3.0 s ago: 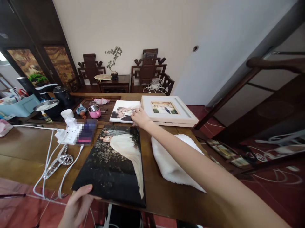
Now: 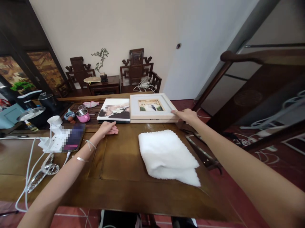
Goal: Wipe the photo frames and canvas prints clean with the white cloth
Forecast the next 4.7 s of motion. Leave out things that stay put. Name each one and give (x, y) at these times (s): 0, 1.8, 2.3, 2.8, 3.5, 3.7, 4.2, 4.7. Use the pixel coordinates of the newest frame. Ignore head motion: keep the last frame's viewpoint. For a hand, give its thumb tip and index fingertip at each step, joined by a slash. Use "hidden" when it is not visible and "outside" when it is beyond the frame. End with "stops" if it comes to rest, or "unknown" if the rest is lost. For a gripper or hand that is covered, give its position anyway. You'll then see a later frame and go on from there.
light wooden wedding photo frame: (151, 105) hidden hidden (110, 164) (111, 163) (115, 160) (140, 152) (140, 152)
white cloth: (167, 156) (165, 159) (166, 158) (170, 155) (172, 153) (166, 140) (197, 124) (159, 134)
right hand: (172, 110)/(178, 115) (189, 161)/(187, 162) (190, 172)/(185, 155) (182, 177)/(178, 182) (163, 165)/(152, 159) (177, 152)/(164, 148) (207, 121)/(207, 118) (178, 149)/(155, 144)

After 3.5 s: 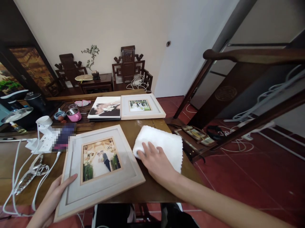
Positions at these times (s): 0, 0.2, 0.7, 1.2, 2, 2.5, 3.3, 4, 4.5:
light wooden wedding photo frame: (100, 160) (105, 157) (128, 148) (129, 148) (129, 143) stops
white cloth: (160, 147) (154, 135) (180, 119) (149, 130) (153, 119) (157, 146) (122, 121) (155, 123) (164, 146)
left hand: (79, 174)/(78, 175) (84, 170)/(84, 169) (108, 155)/(104, 160) (105, 139)/(102, 139) (110, 146)/(115, 136) (106, 147)/(115, 137) (106, 150)/(116, 138) (106, 149)/(116, 137) (109, 147)/(114, 136)
right hand: (149, 158)/(140, 154) (160, 146)/(149, 142) (182, 116)/(183, 113) (162, 143)/(142, 140) (157, 131)/(140, 129) (165, 165)/(140, 157) (123, 133)/(110, 130) (161, 135)/(142, 131) (174, 163)/(148, 158)

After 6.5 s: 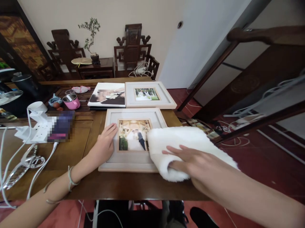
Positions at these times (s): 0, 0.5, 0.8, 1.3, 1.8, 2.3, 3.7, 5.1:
white cloth: (185, 149) (163, 126) (169, 149) (158, 124) (156, 123) (158, 156) (135, 131) (134, 111)
left hand: (110, 140)/(120, 128) (110, 140)/(119, 127) (110, 140)/(120, 127) (109, 141)/(119, 127) (109, 141)/(120, 127) (110, 140)/(119, 127) (116, 134)/(117, 121) (110, 142)/(123, 130)
right hand: (193, 170)/(167, 168) (165, 144)/(148, 139) (175, 173)/(147, 163) (160, 143)/(142, 137) (159, 140)/(138, 131) (165, 185)/(137, 177) (124, 154)/(113, 148) (135, 125)/(123, 124)

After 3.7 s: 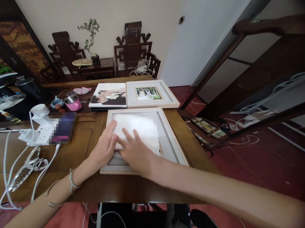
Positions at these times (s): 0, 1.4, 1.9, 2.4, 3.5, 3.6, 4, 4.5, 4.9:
white cloth: (136, 132) (135, 112) (176, 125) (168, 109) (192, 154) (201, 170) (160, 159) (201, 159) (168, 109)
left hand: (117, 136)/(118, 122) (111, 144)/(124, 131) (111, 143)/(122, 130) (112, 143)/(123, 130) (118, 139)/(120, 129) (118, 139)/(120, 129) (115, 139)/(120, 129) stops
right hand: (126, 156)/(114, 149) (136, 125)/(125, 125) (186, 143)/(160, 141) (170, 123)/(153, 119) (192, 184)/(163, 171) (193, 202)/(164, 185) (149, 195)/(132, 174) (201, 186)/(177, 186) (170, 125)/(152, 122)

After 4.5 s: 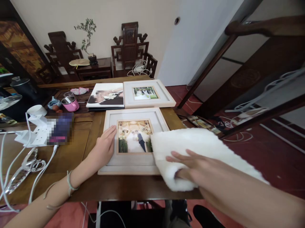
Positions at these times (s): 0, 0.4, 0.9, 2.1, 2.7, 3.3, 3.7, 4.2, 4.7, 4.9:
white cloth: (195, 156) (164, 108) (172, 158) (150, 110) (147, 133) (151, 156) (137, 115) (136, 145) (136, 149) (156, 155)
left hand: (113, 140)/(118, 129) (112, 140)/(119, 129) (114, 139)/(119, 129) (113, 140)/(118, 129) (111, 141)/(118, 129) (111, 141)/(118, 129) (115, 137)/(117, 123) (111, 133)/(113, 123) (111, 133)/(115, 124) (112, 136)/(116, 127)
right hand: (196, 181)/(173, 182) (166, 124)/(149, 121) (174, 186)/(150, 177) (151, 128)/(134, 122) (151, 154)/(127, 147) (159, 184)/(131, 181) (134, 134)/(121, 128) (133, 173)/(116, 166) (140, 184)/(118, 173) (157, 186)/(135, 180)

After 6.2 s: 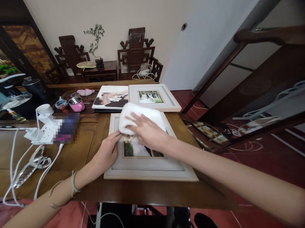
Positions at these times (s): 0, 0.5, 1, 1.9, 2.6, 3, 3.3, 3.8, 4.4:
white cloth: (141, 118) (143, 114) (185, 134) (173, 137) (160, 120) (171, 167) (162, 124) (171, 168) (157, 130)
left hand: (114, 145)/(126, 135) (114, 145)/(125, 136) (114, 144)/(125, 135) (117, 143)/(123, 132) (121, 143)/(123, 133) stops
right hand: (139, 137)/(124, 131) (145, 128)/(134, 129) (190, 157)/(165, 152) (169, 162)/(151, 154) (166, 134)/(147, 132) (174, 197)/(147, 183) (167, 141)/(144, 131) (168, 190)/(144, 182) (160, 150)/(138, 143)

